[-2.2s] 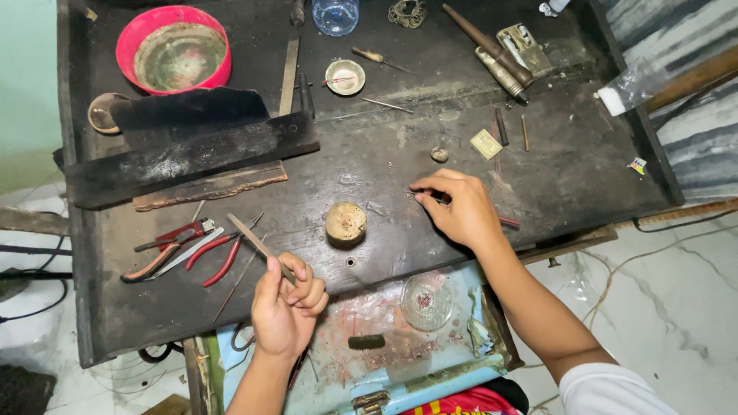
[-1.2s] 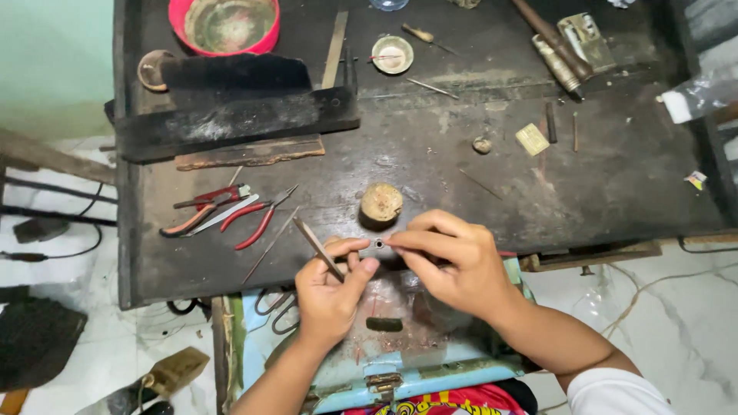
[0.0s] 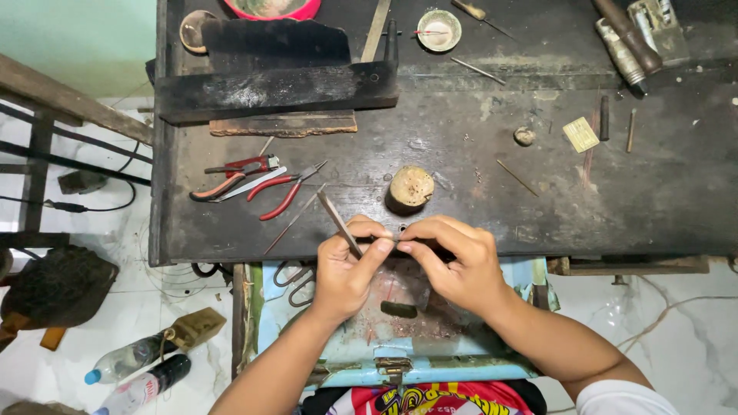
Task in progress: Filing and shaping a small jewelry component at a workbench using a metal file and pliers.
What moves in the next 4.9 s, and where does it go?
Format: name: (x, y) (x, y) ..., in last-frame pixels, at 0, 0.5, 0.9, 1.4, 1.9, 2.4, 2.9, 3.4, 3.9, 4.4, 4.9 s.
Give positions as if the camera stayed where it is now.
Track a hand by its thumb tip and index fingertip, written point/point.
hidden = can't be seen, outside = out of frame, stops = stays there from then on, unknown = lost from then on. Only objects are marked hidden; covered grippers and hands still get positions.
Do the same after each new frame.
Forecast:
flat metal file: (340, 226) (359, 230) (389, 232) (389, 233) (398, 214) (405, 200) (400, 199) (400, 210) (397, 209) (399, 213) (400, 201)
tiny metal jewelry piece: (394, 240) (413, 203) stops
left hand: (388, 238)/(388, 233) (363, 272)/(354, 227) (371, 271)/(379, 239) (374, 271)/(378, 243) (383, 256)/(389, 232) (387, 239)/(397, 214) (385, 239)/(389, 212) (387, 250)/(391, 225) (381, 252)/(386, 228) (381, 253)/(389, 228) (379, 244)/(389, 220)
right hand: (404, 239)/(401, 240) (425, 210)/(418, 205) (420, 209)/(414, 202) (421, 209)/(412, 201) (423, 208)/(415, 202) (422, 207)/(414, 205) (422, 206)/(426, 197) (421, 208)/(435, 209) (421, 208)/(436, 211) (420, 211)/(436, 217) (423, 210)/(430, 216)

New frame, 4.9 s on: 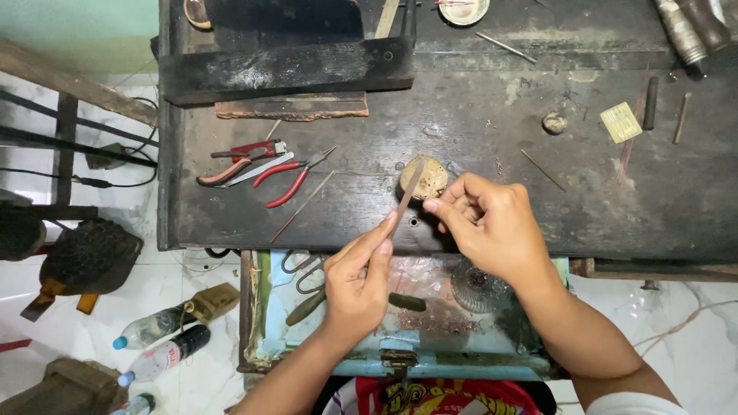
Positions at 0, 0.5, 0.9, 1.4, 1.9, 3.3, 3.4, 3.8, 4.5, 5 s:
flat metal file: (407, 196) (411, 194) (401, 206) (410, 196) (407, 213) (399, 182) (399, 183) (395, 182) (402, 197) (411, 197)
tiny metal jewelry piece: (419, 202) (418, 200) (418, 198) (419, 198) (423, 197) (409, 245) (408, 246) (408, 242) (416, 216) (421, 198)
left hand: (383, 241)/(395, 216) (392, 232)/(404, 209) (381, 248)/(389, 222) (390, 230)/(405, 206) (387, 252)/(398, 231) (400, 242)/(408, 231) (400, 242)/(408, 231) (401, 243)/(407, 233) (384, 233)/(394, 198) (393, 237)/(404, 204)
right hand: (433, 205)/(441, 211) (431, 204)/(442, 213) (430, 202)/(445, 217) (436, 201)/(443, 217) (436, 199)/(441, 223) (419, 243)/(412, 280) (418, 244)/(411, 280) (415, 245)/(410, 278) (441, 205)/(438, 210) (438, 204)/(438, 210)

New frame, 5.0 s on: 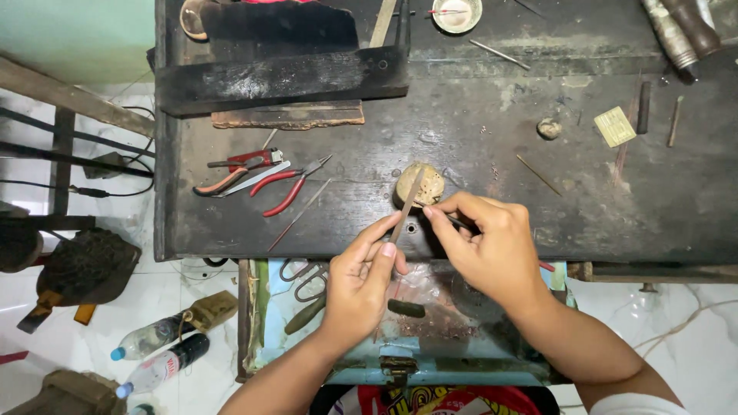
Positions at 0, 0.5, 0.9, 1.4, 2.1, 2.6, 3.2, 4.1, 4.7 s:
flat metal file: (407, 205) (384, 193) (362, 195) (340, 199) (385, 201) (374, 201) (371, 204) stops
dark metal tweezers: (455, 219) (452, 228) (453, 250) (459, 258) (504, 246) (507, 122) (537, 167) (531, 186) (515, 221)
left hand: (390, 245)/(400, 213) (396, 234)/(396, 201) (376, 237)/(380, 232) (368, 236)/(367, 232) (408, 252)/(393, 217) (389, 246)/(388, 218) (388, 251)/(388, 224) (390, 254)/(391, 227) (403, 262)/(401, 247)
right hand: (435, 212)/(435, 218) (431, 221)/(431, 227) (425, 246)/(426, 242) (430, 264)/(438, 258) (471, 246)/(477, 241) (495, 125)/(503, 127) (518, 164)/(513, 154) (513, 182)/(501, 175) (484, 210)/(474, 202)

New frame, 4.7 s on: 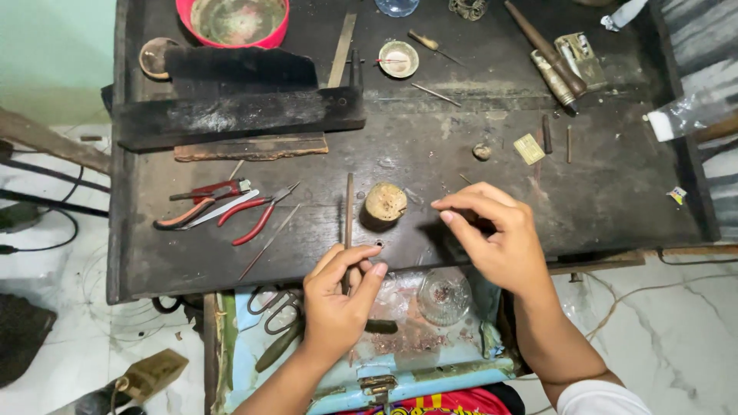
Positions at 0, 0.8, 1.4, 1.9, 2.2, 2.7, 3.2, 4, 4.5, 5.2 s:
flat metal file: (348, 220) (342, 221) (345, 221) (348, 222) (348, 220) (366, 225) (366, 244) (373, 228) (377, 216) (375, 217)
dark metal tweezers: (470, 219) (448, 200) (455, 236) (416, 266) (422, 271) hidden hidden hidden hidden (418, 231)
tiny metal jewelry piece: hidden hidden hidden (383, 261) (382, 261) (388, 224) stops
left hand: (381, 267)/(378, 252) (371, 263)/(372, 250) (376, 266)/(377, 252) (379, 264)/(377, 257) (376, 263)/(377, 259) (360, 267)/(356, 238) (350, 284)/(355, 253) (361, 269)/(365, 243) (364, 258)/(374, 233) (363, 255)/(372, 230)
right hand: (445, 212)/(436, 207) (432, 198)/(421, 189) (427, 226)/(417, 217) (391, 262)/(386, 259) (388, 263)/(387, 263) (400, 230)/(394, 225) (400, 224)/(390, 218) (395, 223)/(385, 215) (398, 220)/(387, 217) (399, 226)/(414, 213)

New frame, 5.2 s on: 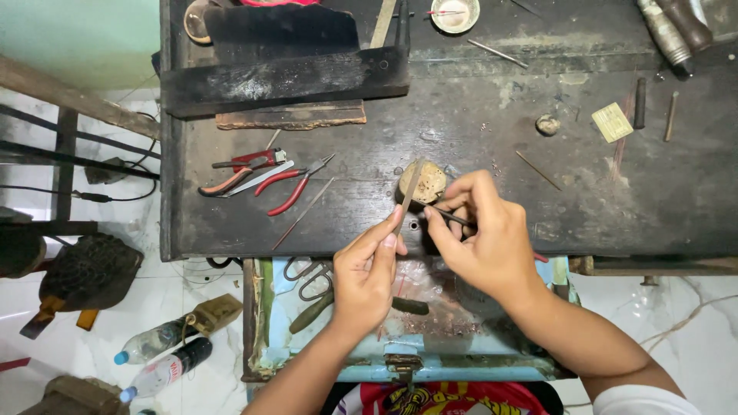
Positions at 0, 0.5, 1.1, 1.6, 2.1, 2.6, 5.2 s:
flat metal file: (407, 198) (396, 203) (409, 199) (399, 214) (394, 205) (405, 198) hidden
dark metal tweezers: (453, 218) (458, 216) (461, 216) (460, 216) (462, 213) hidden (461, 242)
left hand: (391, 238)/(402, 213) (374, 248)/(386, 222) (387, 235)/(403, 212) (376, 256)/(387, 229) (373, 248)/(383, 223) (386, 240)/(398, 217) unknown
right hand: (433, 210)/(451, 197) (434, 210)/(435, 212) (439, 211)/(437, 214) (433, 206)/(439, 219) (438, 207)/(435, 223) (436, 204)/(436, 224) (444, 251)/(441, 236)

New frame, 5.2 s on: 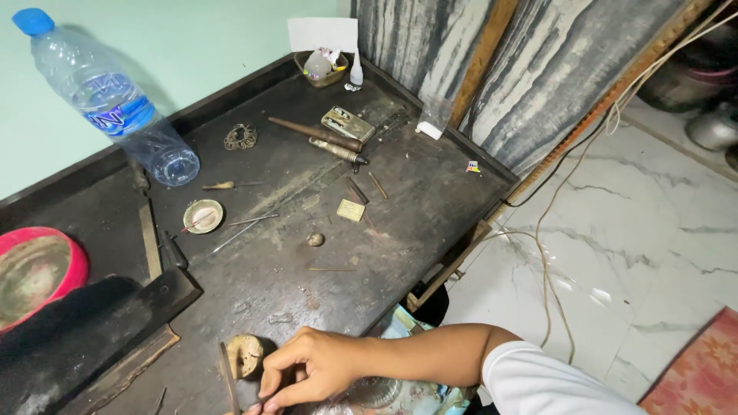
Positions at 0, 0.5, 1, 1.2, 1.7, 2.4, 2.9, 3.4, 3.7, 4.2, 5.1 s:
flat metal file: hidden hidden (198, 384) (199, 388) (187, 394) (192, 393) (192, 394) (192, 395) (191, 395) (192, 395) outside
dark metal tweezers: (283, 386) (279, 389) (304, 325) (320, 267) (287, 265) (315, 275) (294, 270) (276, 264) (291, 260) (321, 289) (268, 382)
right hand: (271, 407)/(264, 396) (273, 405)/(280, 392) (282, 337)/(282, 329) (300, 272)/(307, 270) (280, 270)/(286, 270) (307, 285)/(292, 276) (284, 277)/(283, 273) (264, 271)/(264, 268) (277, 264)/(276, 266) (312, 296)/(304, 296) (242, 395)/(237, 397)

